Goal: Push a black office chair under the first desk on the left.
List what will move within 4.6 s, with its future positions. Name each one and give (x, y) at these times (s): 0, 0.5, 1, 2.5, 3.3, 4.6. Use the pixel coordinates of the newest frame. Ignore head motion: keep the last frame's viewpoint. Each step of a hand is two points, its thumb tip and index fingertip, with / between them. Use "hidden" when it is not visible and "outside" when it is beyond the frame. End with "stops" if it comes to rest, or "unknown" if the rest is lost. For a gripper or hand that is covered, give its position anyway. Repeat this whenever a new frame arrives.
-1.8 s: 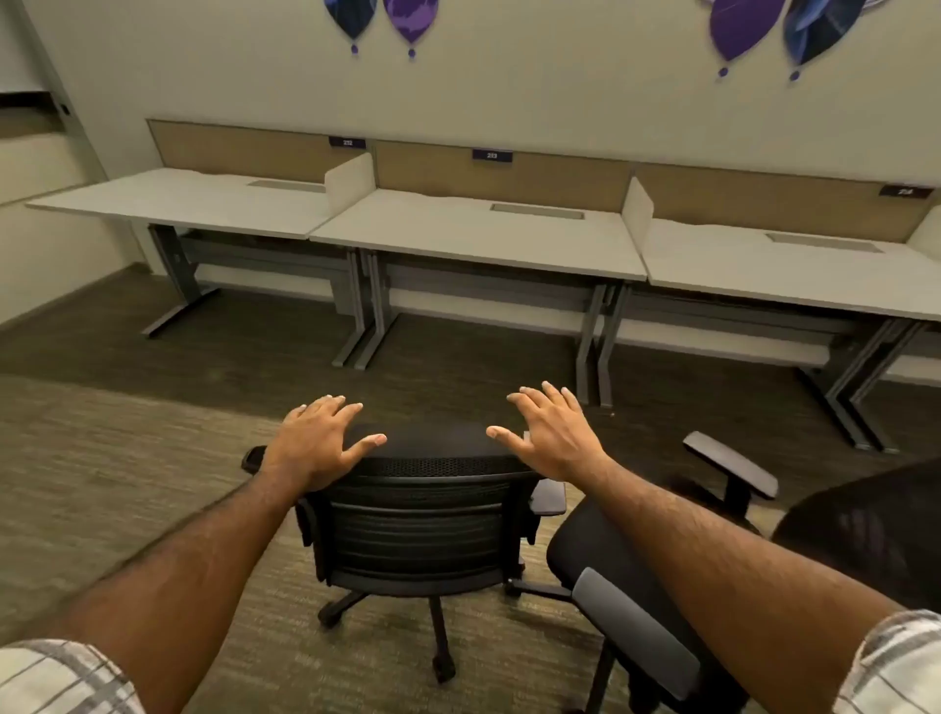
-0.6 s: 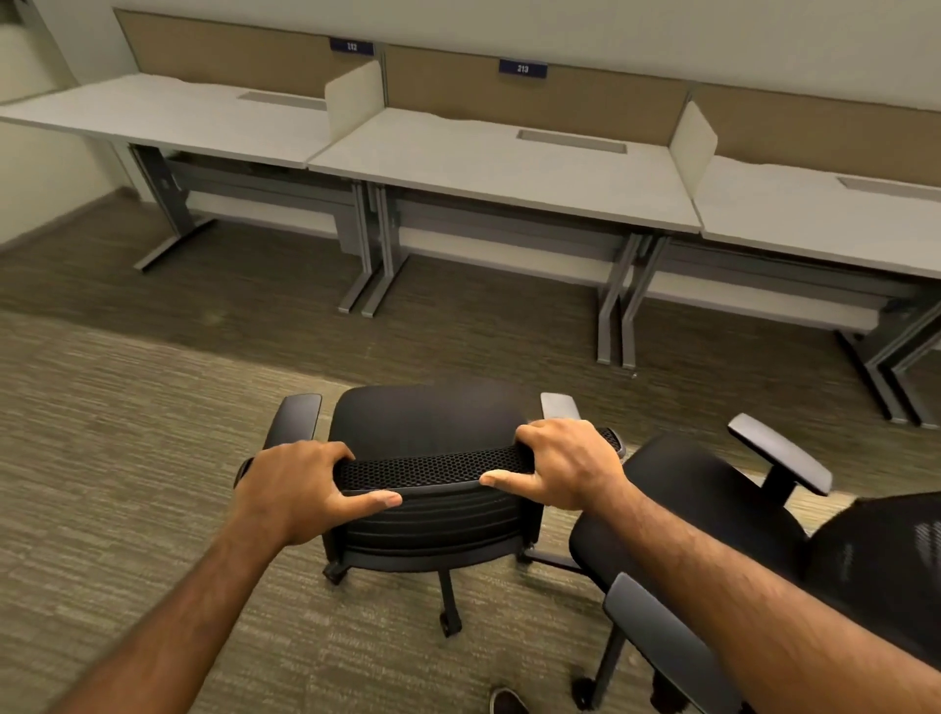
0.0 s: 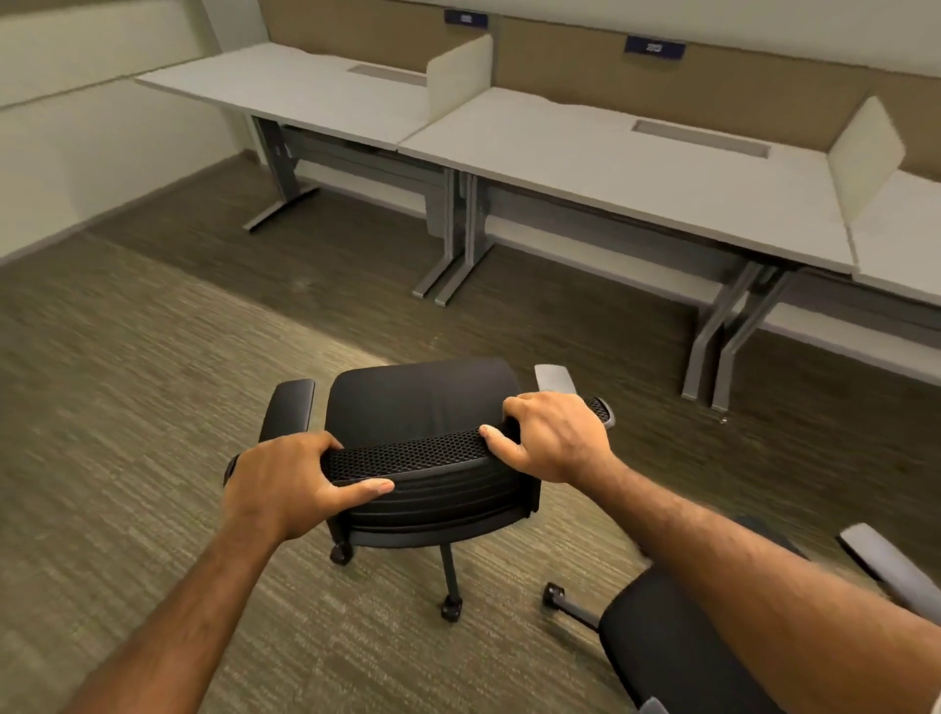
black office chair with slatted back: (426, 471) (347, 356) (268, 255) (178, 107) (173, 81) (105, 63)
left hand: (389, 481)/(343, 460) (312, 335)/(280, 335) (256, 229)/(239, 238) (166, 84)/(166, 101) (133, 63)/(134, 77) (88, 47)/(91, 53)
right hand: (481, 425)/(523, 430) (389, 305)/(426, 321) (329, 214)/(357, 234) (214, 85)/(235, 102) (175, 63)/(192, 76) (130, 54)/(153, 65)

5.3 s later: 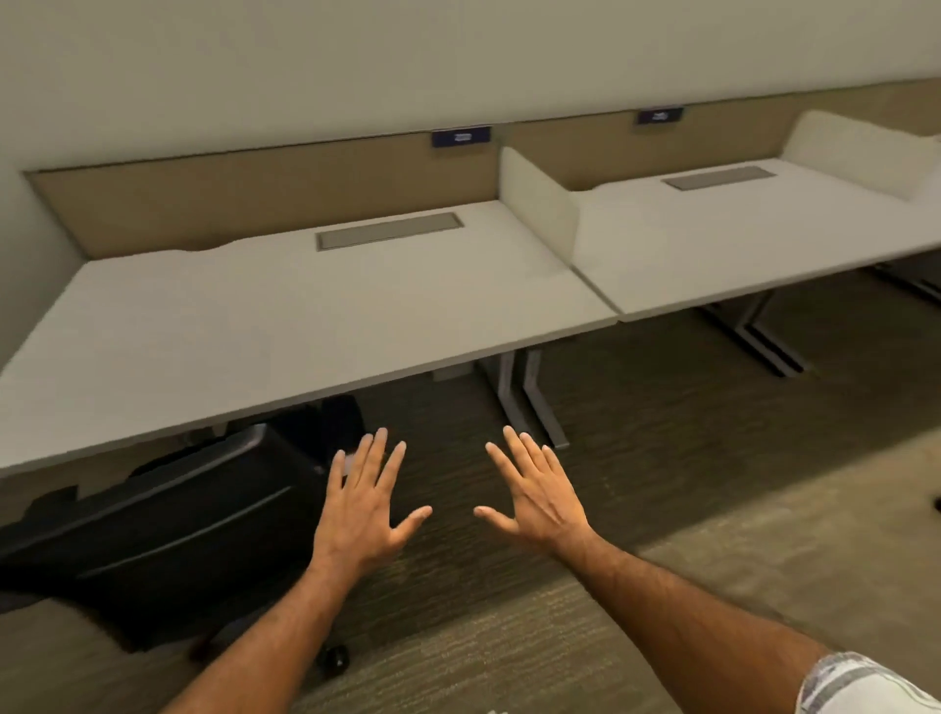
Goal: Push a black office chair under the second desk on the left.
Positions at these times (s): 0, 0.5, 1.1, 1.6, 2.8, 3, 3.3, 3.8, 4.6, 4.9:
left hand: (434, 505)/(404, 444) (734, 541)/(693, 475) outside outside outside outside outside outside outside outside
right hand: (484, 506)/(500, 441) (794, 572)/(826, 525) outside outside outside outside outside outside outside outside

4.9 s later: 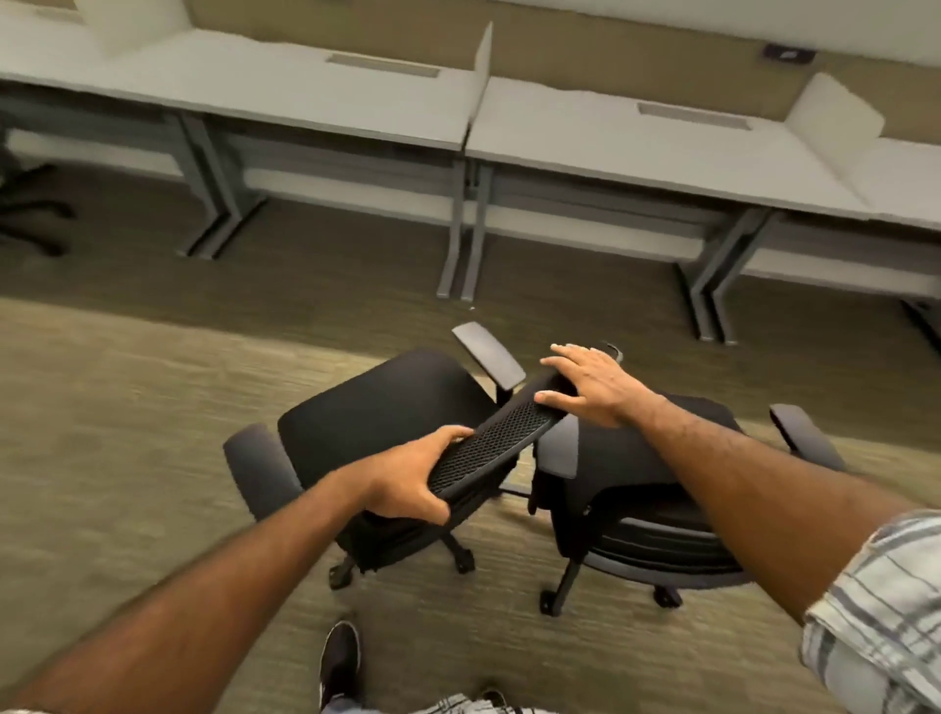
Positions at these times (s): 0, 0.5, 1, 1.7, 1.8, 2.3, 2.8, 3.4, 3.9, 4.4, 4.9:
black office chair with slatted back: (412, 449) (402, 470) (394, 448) (337, 384) (321, 373) (266, 323) (212, 249) (141, 190) (115, 156) (112, 130) (74, 115)
left hand: (444, 515)/(472, 434) (371, 507)/(341, 465) (342, 452)/(320, 424) (268, 350)/(257, 341) (251, 334)/(242, 327) (173, 252)/(175, 258) (123, 179)/(122, 194) (35, 118)/(54, 136) (20, 92)/(37, 98) (13, 85)/(23, 76) outside/(12, 71)
right hand: (535, 395)/(543, 361) (494, 428)/(525, 431) (466, 382)/(495, 391) (384, 301)/(410, 316) (368, 287)/(393, 305) (293, 225)/(322, 246) (226, 164)/(253, 184) (149, 123)/(175, 141) (108, 88)/(139, 114) (85, 74)/(108, 95) (61, 72)/(89, 97)

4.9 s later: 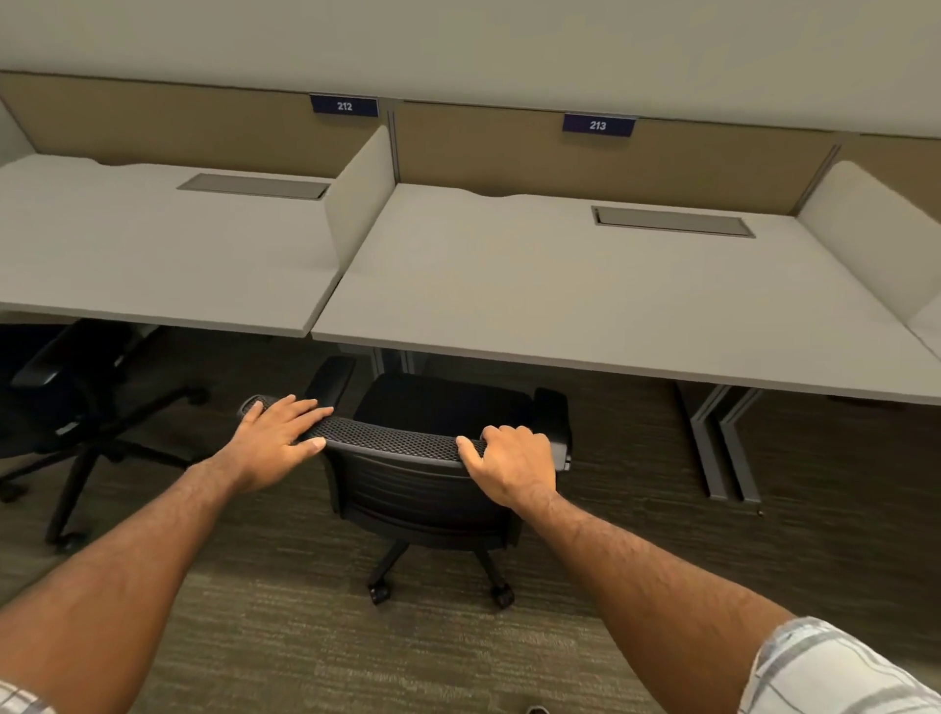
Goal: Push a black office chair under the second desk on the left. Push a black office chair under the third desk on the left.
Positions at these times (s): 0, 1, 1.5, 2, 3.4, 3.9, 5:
black office chair with slatted back: (429, 471) (493, 458) stops
left hand: (319, 438)/(326, 405) (626, 694)/(612, 589) outside unknown
right hand: (461, 436)/(490, 461) outside/(800, 710) outside unknown

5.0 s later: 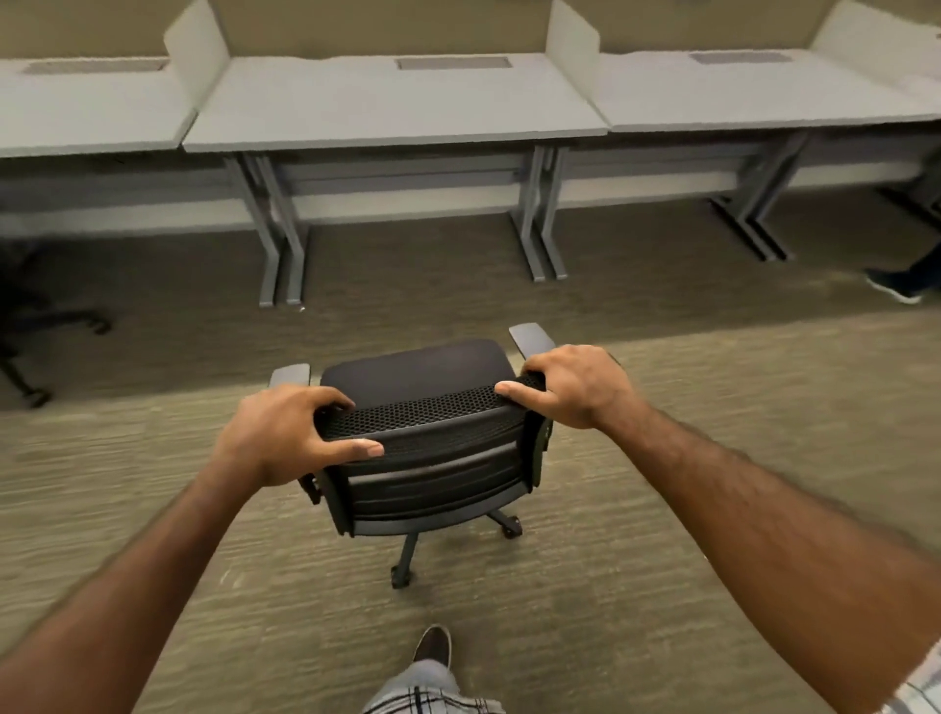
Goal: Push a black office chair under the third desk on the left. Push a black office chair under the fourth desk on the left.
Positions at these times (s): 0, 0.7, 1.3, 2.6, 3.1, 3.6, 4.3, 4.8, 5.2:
black office chair with slatted back: (426, 439) (419, 342) (400, 274) (335, 218) (332, 213) (333, 203) stops
left hand: (383, 441)/(354, 401) (384, 267)/(357, 268) (377, 177)/(350, 188) (257, 101)/(255, 112) (256, 102)/(248, 111) (203, 140)/(169, 135) (29, 318)/outside outside outside
right hand: (497, 380)/(529, 383) (464, 238)/(484, 252) (434, 151)/(452, 171) (321, 93)/(347, 120) (326, 94)/(341, 107) (259, 126)/(253, 93) (131, 245)/(106, 217) outside outside

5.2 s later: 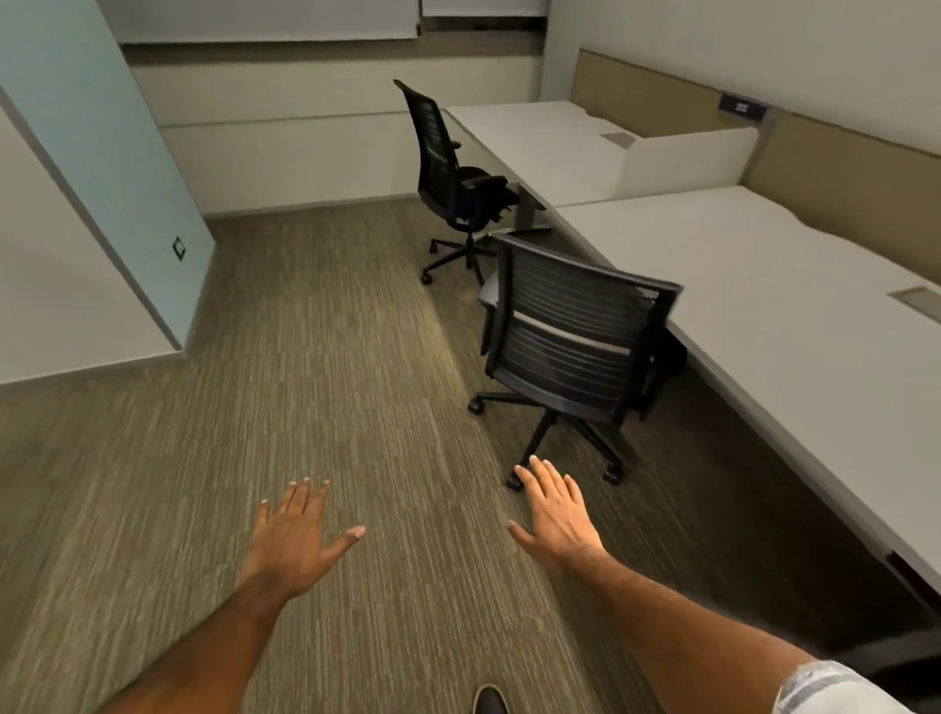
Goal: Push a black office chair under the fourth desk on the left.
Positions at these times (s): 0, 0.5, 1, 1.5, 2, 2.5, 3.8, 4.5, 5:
black office chair with slatted back: (459, 188) (459, 188) (459, 188) (459, 188) (459, 188) (459, 188) (454, 189) (460, 195) (478, 204)
left hand: (361, 517)/(321, 470) (350, 372)/(323, 356) (311, 265)/(295, 260) (318, 198)/(308, 203) (320, 165)/(316, 164) (342, 129)/(343, 122) (399, 83)/(410, 95) (406, 84)/(421, 94) (430, 88)/(442, 98)
right hand: (505, 510)/(520, 454) (417, 366)/(436, 332) (379, 264)/(398, 241) (380, 214)/(397, 199) (364, 179)/(382, 168) (363, 129)/(384, 123) (407, 83)/(419, 105) (426, 91)/(425, 103) (448, 95)/(446, 106)

